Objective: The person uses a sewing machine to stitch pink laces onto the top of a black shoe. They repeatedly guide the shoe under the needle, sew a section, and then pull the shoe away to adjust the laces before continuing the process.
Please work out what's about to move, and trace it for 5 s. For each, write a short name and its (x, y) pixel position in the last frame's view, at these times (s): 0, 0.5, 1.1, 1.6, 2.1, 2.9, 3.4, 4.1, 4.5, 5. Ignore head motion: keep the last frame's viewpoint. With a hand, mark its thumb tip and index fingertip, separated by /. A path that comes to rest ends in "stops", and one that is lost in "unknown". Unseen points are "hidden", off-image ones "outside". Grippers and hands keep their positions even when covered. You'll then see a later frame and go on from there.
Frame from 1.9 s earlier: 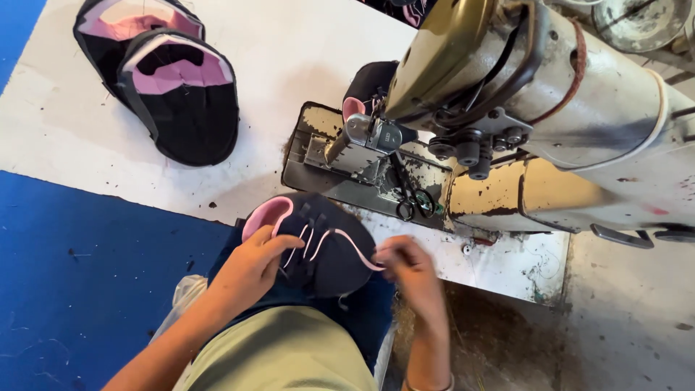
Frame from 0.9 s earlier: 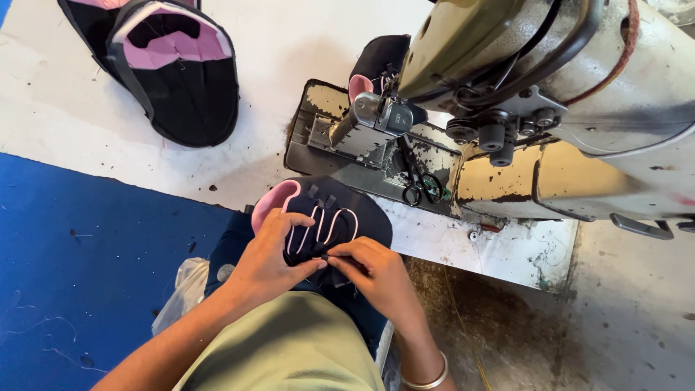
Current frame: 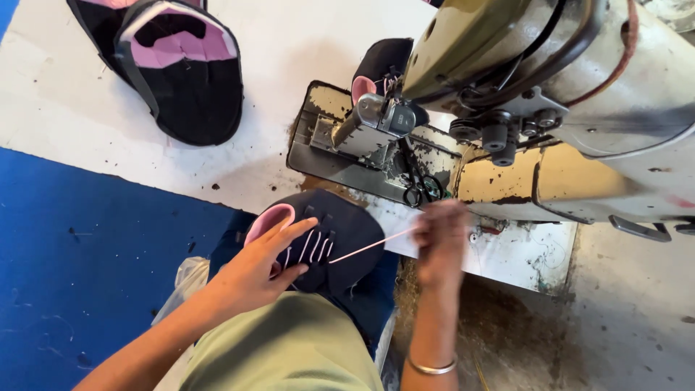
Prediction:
pink lace: (324, 252) (330, 259) (331, 260) (329, 259) (328, 256) (327, 231) (328, 240) (327, 232) (327, 230) (335, 250)
left hand: (304, 273)/(313, 220) (310, 243)/(310, 237) (310, 243)/(310, 238) (307, 244)/(315, 234) (300, 261)/(325, 228) (302, 234)/(308, 210) (315, 278)/(321, 229) (299, 259)/(317, 220) (304, 243)/(307, 199) (300, 267)/(317, 215)
right hand: (443, 206)/(437, 212) (346, 239)/(347, 233) (344, 237)/(345, 232) (338, 240)/(343, 214) (336, 235)/(340, 216) (354, 259)/(349, 257) (332, 274)/(331, 265) (320, 277)/(318, 263) (322, 262)/(327, 249) (452, 193)/(450, 190)

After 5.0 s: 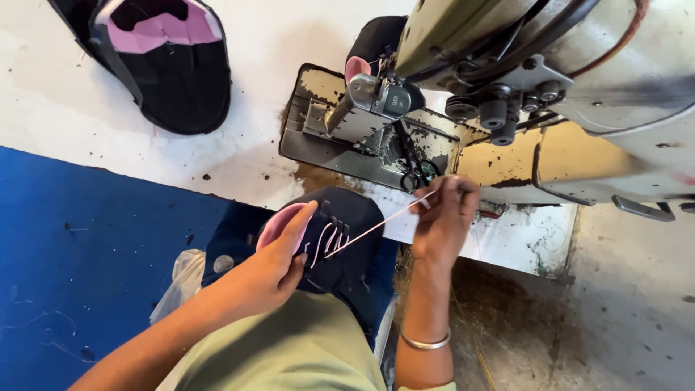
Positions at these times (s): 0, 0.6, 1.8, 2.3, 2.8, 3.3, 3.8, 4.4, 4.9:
black shoe upper with pink lining: (324, 241) (328, 238) (333, 247) (334, 267) (333, 269) (340, 271) (368, 183) (364, 181) (364, 175)
pink lace: (335, 243) (329, 251) (346, 244) (338, 257) (338, 258) (347, 261) (372, 167) (369, 163) (369, 162)
left hand: (298, 260)/(316, 208) (314, 236)/(315, 217) (330, 263)/(323, 204) (314, 251)/(333, 217) (323, 239)/(328, 213) (338, 243)/(346, 217) (371, 121)/(367, 90) (376, 91)/(379, 78) (377, 94)/(378, 81)
right hand: (454, 186)/(451, 183) (344, 232)/(345, 223) (390, 207)/(391, 203) (349, 238)/(346, 227) (345, 242)/(342, 230) (357, 237)/(352, 220) (395, 125)/(413, 120) (418, 120)/(432, 110) (437, 148)/(456, 138)

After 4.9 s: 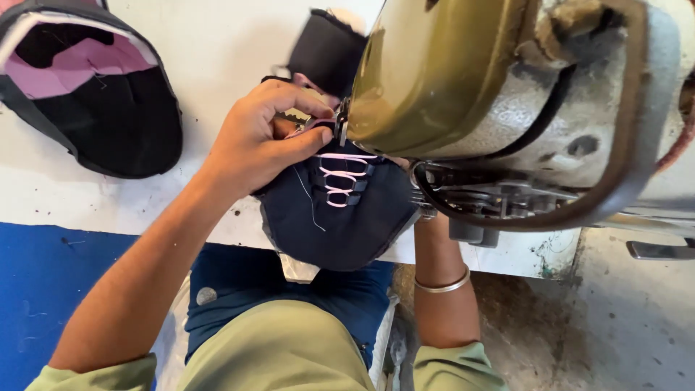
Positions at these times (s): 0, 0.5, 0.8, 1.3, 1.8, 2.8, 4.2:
black shoe upper with pink lining: (339, 193) (332, 186) (332, 181) (336, 179) (340, 182) (323, 176) (349, 172)
pink lace: (343, 178) (337, 164) (339, 156) (341, 155) (341, 165) (329, 146) (347, 136)
left hand: (325, 136)/(325, 118) (316, 132)/(319, 116) (318, 125)/(321, 111) (321, 123)/(322, 107) (319, 134)/(322, 122) (351, 27)/outside (322, 170)/(276, 66)
right hand: (422, 153)/(443, 140) (565, 223)/(604, 230) (538, 215)/(577, 232) (584, 209)/(636, 231) (568, 217)/(609, 234) (394, 194)/(403, 180) outside

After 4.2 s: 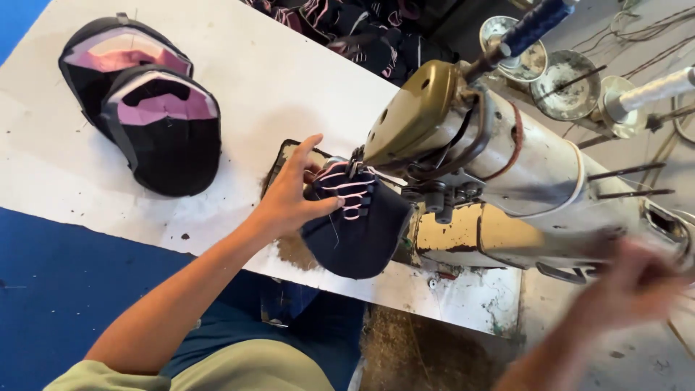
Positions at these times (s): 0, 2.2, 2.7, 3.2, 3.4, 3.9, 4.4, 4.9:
black shoe upper with pink lining: (353, 215) (362, 170) stops
black shoe upper with pink lining: (165, 130) (211, 188) (241, 235) (233, 252) (251, 271) (269, 298) (272, 281) (278, 280)
pink lace: hidden (231, 184) (246, 234) (241, 255) (261, 277) (323, 285) (292, 287) (293, 275)
left hand: (339, 206)/(320, 137) (197, 217)/(193, 227) (224, 235)/(202, 211) (226, 253)/(235, 227) (236, 294)/(257, 272) (264, 342)/(295, 327) (234, 311)/(267, 290) (255, 282)/(268, 272)

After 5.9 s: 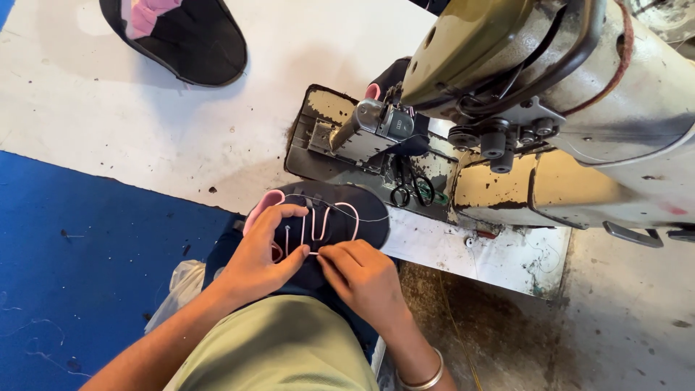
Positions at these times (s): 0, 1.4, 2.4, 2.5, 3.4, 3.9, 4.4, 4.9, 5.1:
black shoe upper with pink lining: (319, 230) (310, 236) (313, 272) (312, 271) (308, 265) stops
pink lace: (323, 224) (326, 262) (312, 295) (312, 294) (316, 291) (317, 292) (315, 293) (322, 289) (323, 273)
left hand: (305, 252)/(302, 212) (299, 258)/(316, 243) (298, 260)/(313, 248) (298, 258)/(313, 248) (300, 257)/(314, 245) (303, 258)/(318, 246) (303, 258)/(317, 244) (305, 271)/(315, 228) (298, 282)/(303, 228)
right hand: (324, 263)/(327, 251) (345, 239)/(347, 232) (342, 273)/(343, 265) (341, 272)/(342, 264) (334, 271)/(336, 262) (335, 271)/(335, 261) (333, 268)/(332, 258) (329, 264)/(331, 256) (373, 243)/(371, 238)

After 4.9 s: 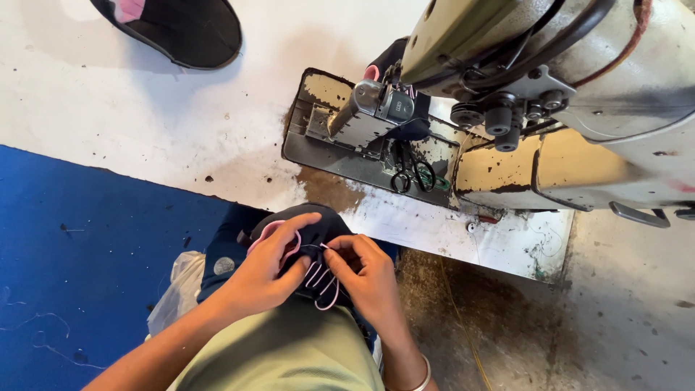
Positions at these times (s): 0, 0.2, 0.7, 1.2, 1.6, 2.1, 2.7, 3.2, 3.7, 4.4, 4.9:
black shoe upper with pink lining: (307, 254) (307, 252) (318, 241) (319, 254) (323, 255) (321, 251) (327, 253) (329, 247) (322, 255) (333, 267) (327, 290)
pink lace: (323, 279) (324, 263) (325, 241) (319, 256) (321, 255) (320, 246) (334, 260) (331, 262) (325, 273) (346, 259) (336, 272)
left hand: (306, 261)/(315, 217) (299, 272)/(303, 217) (301, 258)/(314, 240) (309, 293)/(315, 246) (312, 292)/(316, 245) (296, 269)/(308, 221) (304, 276)/(312, 219) (316, 252)/(315, 236) (317, 258)/(326, 240) (331, 265)/(318, 211) (320, 263)/(329, 218)
right hand: (330, 254)/(331, 246) (374, 232)/(372, 227) (355, 264)/(351, 260) (327, 287)/(329, 278) (324, 292)/(325, 282) (317, 287)/(316, 272) (449, 219)/(444, 218) (346, 246)/(345, 240) (334, 254)/(346, 245) (412, 216)/(409, 213) (351, 258)/(341, 245)

